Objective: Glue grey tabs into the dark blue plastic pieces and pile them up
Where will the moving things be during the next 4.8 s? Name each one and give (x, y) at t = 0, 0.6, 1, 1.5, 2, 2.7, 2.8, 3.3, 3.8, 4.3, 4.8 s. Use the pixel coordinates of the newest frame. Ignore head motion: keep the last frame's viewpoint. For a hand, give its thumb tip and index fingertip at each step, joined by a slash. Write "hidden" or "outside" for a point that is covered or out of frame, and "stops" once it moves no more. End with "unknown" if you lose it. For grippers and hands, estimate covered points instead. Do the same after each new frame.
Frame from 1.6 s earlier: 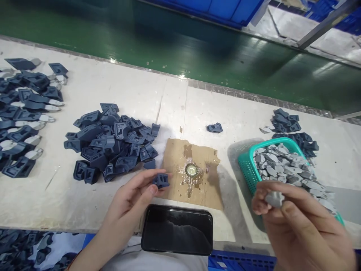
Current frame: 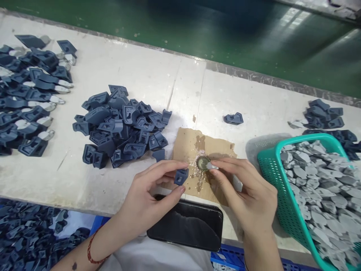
dark blue plastic piece: (181, 176) (182, 183) (181, 182) (177, 185) (178, 187) (182, 194) (184, 195) (187, 195) (186, 193) (186, 192) (177, 195)
grey plastic tab: (212, 166) (222, 171) (219, 172) (219, 172) (217, 175) (219, 184) (215, 188) (202, 193) (198, 192) (196, 193) (189, 196)
left hand: (182, 185)/(188, 168) (184, 186)/(191, 175) (182, 183)/(192, 175) (182, 187)/(184, 183) (183, 190)/(200, 170) (186, 195)/(189, 202) (189, 196)/(186, 207) (193, 197)/(183, 208) (191, 194)/(188, 203) (191, 195)/(185, 205) (188, 200)/(187, 202)
right hand: (214, 171)/(210, 167) (222, 172)/(225, 171) (220, 173)/(222, 173) (220, 173)/(222, 172) (218, 175)/(221, 171) (219, 186)/(225, 182) (215, 191)/(221, 186) (203, 194)/(203, 191) (203, 194)/(198, 195) (202, 193)/(192, 197) (192, 198)/(190, 200)

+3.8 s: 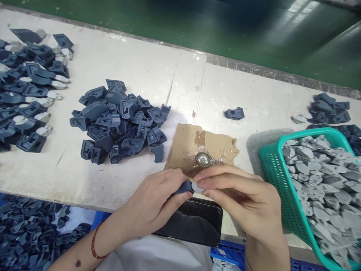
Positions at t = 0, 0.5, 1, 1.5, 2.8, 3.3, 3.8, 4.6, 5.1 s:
dark blue plastic piece: (185, 188) (185, 188) (175, 190) (168, 202) (132, 213) hidden hidden hidden hidden
grey plastic tab: (197, 187) (195, 189) (188, 191) (181, 195) (144, 220) hidden hidden hidden hidden
grey plastic tab: hidden hidden hidden hidden hidden hidden (252, 162) (250, 171) (244, 169)
left hand: (190, 189)/(187, 198) (190, 190)/(183, 200) (187, 195)/(186, 198) (188, 224)/(195, 199) (152, 229)/(139, 224) unknown
right hand: (202, 189)/(196, 190) (201, 188)/(191, 192) (190, 193)/(189, 196) (182, 193)/(181, 190) unknown

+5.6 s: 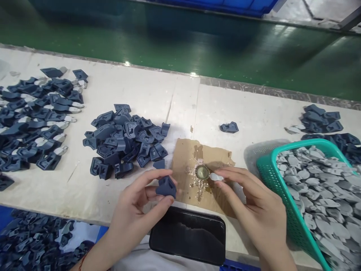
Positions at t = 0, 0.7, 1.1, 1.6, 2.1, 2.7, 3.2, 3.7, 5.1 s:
dark blue plastic piece: (166, 187) (176, 189) (181, 192) (182, 195) (183, 200) (178, 200) (162, 184) (155, 197) (155, 197)
grey plastic tab: (216, 177) (210, 177) (203, 187) (196, 190) (197, 195) (196, 199) (174, 182) (157, 191) (157, 191)
grey plastic tab: hidden hidden hidden hidden hidden hidden (293, 184) hidden (206, 177)
left hand: (169, 194)/(168, 176) (179, 193)/(173, 186) (184, 197)/(188, 188) (185, 199)/(189, 190) (186, 204)/(191, 198) (180, 204)/(185, 202) (159, 190)/(167, 187) (146, 184)/(160, 177) (171, 188)/(178, 180)
right hand: (219, 183)/(214, 178) (211, 183)/(210, 178) (201, 189)/(204, 185) (196, 193)/(197, 192) (196, 198)/(197, 199) (242, 202)/(237, 197) (289, 186)/(295, 188) unknown

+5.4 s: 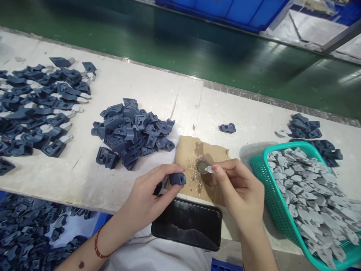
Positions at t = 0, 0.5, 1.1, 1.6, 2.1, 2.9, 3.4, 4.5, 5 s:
dark blue plastic piece: (178, 178) (181, 177) (183, 179) (179, 183) (176, 191) (146, 183) (146, 183) hidden hidden
grey plastic tab: (210, 169) (195, 175) (188, 178) (189, 181) (187, 189) (154, 175) (154, 175) hidden hidden
dark blue plastic piece: hidden hidden hidden hidden hidden (128, 159) (128, 161) (168, 173) (173, 175)
grey plastic tab: hidden hidden hidden hidden hidden (270, 164) (279, 181) (210, 166) (212, 167)
left hand: (176, 181)/(183, 173) (177, 181)/(191, 168) (178, 182)/(196, 169) (180, 185)/(190, 176) (181, 193)/(188, 187) (136, 172)/(141, 170) (125, 164)/(133, 160) (169, 177)/(175, 171) (173, 178)/(181, 174)
right hand: (212, 166)/(210, 173) (198, 177)/(195, 173) (193, 182)/(190, 188) (193, 181)/(192, 186) (191, 190)/(187, 193) (270, 173)/(267, 171) (277, 184)/(279, 175) (211, 167)/(211, 168) (214, 167)/(214, 167)

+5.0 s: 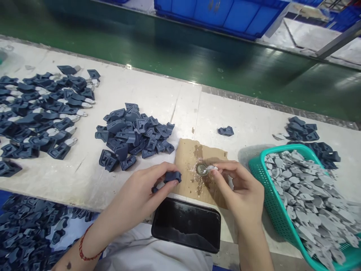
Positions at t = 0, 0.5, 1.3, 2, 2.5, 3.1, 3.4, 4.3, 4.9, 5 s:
dark blue plastic piece: (155, 190) hidden hidden hidden (153, 202) (139, 214) (129, 212) hidden hidden hidden
dark blue plastic piece: hidden hidden hidden hidden (143, 192) (130, 202) hidden hidden hidden hidden
dark blue plastic piece: (173, 177) (171, 176) (171, 180) (170, 180) (149, 187) (136, 198) (112, 190) (38, 163) stops
grey plastic tab: (211, 169) (187, 174) (181, 179) (183, 180) (159, 186) (145, 193) (119, 182) (39, 150) stops
dark blue plastic piece: hidden hidden hidden hidden hidden hidden hidden (119, 151) (127, 138) (128, 139)
left hand: (173, 179)/(180, 175) (174, 177)/(182, 173) (174, 180)/(180, 185) (173, 183)/(183, 170) (147, 202)/(165, 192) (145, 211)/(146, 204) (139, 202)/(135, 202) (116, 159)/(117, 144) (133, 143)/(132, 133) (133, 146)/(131, 131)
right hand: (212, 169)/(213, 169) (190, 172)/(188, 173) (182, 178)/(180, 180) (185, 181)/(178, 178) unknown

